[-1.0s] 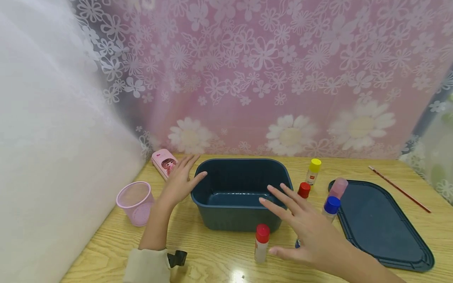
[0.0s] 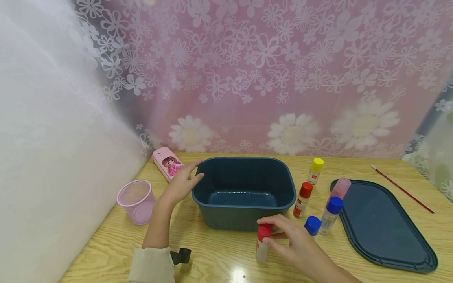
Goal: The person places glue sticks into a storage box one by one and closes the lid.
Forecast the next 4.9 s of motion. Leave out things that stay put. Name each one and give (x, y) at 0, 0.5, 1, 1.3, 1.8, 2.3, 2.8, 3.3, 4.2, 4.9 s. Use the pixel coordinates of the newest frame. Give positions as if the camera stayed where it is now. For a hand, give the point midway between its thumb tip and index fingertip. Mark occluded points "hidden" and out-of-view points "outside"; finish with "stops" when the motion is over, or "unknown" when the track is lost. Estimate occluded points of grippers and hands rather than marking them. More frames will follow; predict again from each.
white glue stick with red cap: (263, 243) (262, 234) (255, 193) (241, 170) (224, 163) (221, 177) (219, 185) stops
right hand: (264, 231) (264, 219) (260, 173) (244, 150) (225, 146) (223, 163) (221, 171) (219, 173) (219, 168) (263, 162)

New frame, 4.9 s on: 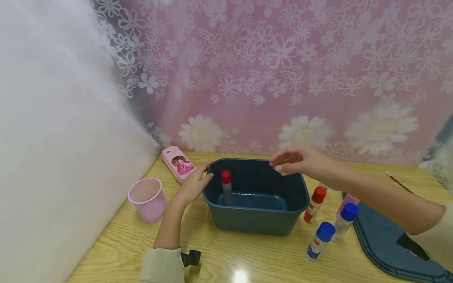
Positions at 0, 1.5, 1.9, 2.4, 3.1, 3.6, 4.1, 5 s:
glue stick with blue cap and blue label: (320, 241) (321, 242) (321, 234) (318, 211) (283, 172) (257, 165) (247, 169) (248, 182)
right hand: (278, 165) (328, 224) (329, 217) (328, 189) (291, 147) (261, 144) (249, 151) (249, 168)

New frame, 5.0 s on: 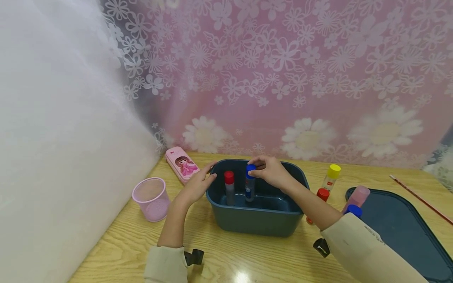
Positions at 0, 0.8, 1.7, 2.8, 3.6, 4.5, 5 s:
clear glue bottle with blue cap: (353, 211) (353, 211) (353, 211) (350, 223) (353, 213) (323, 168) (289, 167)
right hand: (253, 169) (252, 173) (281, 158) (354, 208) (361, 195) (333, 146) (295, 146)

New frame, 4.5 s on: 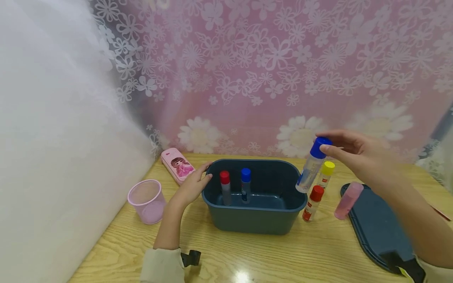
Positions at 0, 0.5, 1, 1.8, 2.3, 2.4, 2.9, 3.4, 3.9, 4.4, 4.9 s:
clear glue bottle with blue cap: (313, 165) (277, 165) (266, 174) (265, 182) stops
glue stick with red cap and red label: (313, 204) (313, 204) (313, 204) (313, 204) (313, 204) (313, 204) (313, 204) (313, 204) (310, 202) (311, 201) (318, 175)
right hand: (324, 143) (288, 145) (274, 158) (272, 169) (271, 172) (272, 172) (275, 167) (309, 170) (317, 188) (319, 186) (332, 161)

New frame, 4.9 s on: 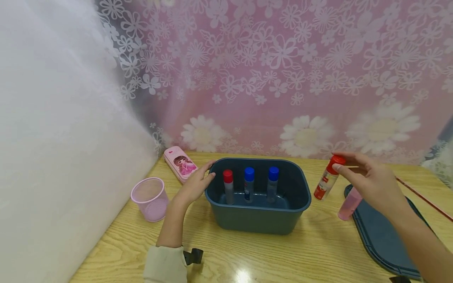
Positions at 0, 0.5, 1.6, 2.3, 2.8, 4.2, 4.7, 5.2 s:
glue stick with red cap and red label: (328, 177) (318, 160) (245, 176) (231, 188) (228, 192) (226, 195) stops
right hand: (338, 161) (327, 142) (247, 159) (233, 177) (229, 187) (248, 175) (307, 164) (358, 174)

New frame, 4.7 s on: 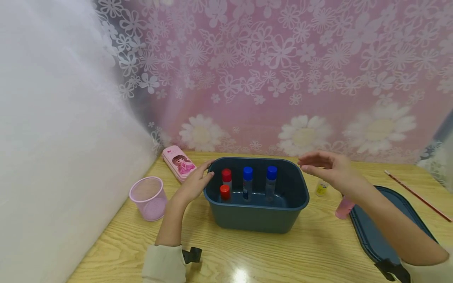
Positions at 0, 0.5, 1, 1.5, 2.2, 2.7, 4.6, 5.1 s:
translucent pink glue bottle: (346, 207) (346, 207) (351, 200) (350, 196) (336, 166) (298, 166) (249, 192) (249, 193)
right hand: (306, 164) (356, 173) (357, 184) (357, 179) (346, 145) (306, 147) (250, 188) (250, 191)

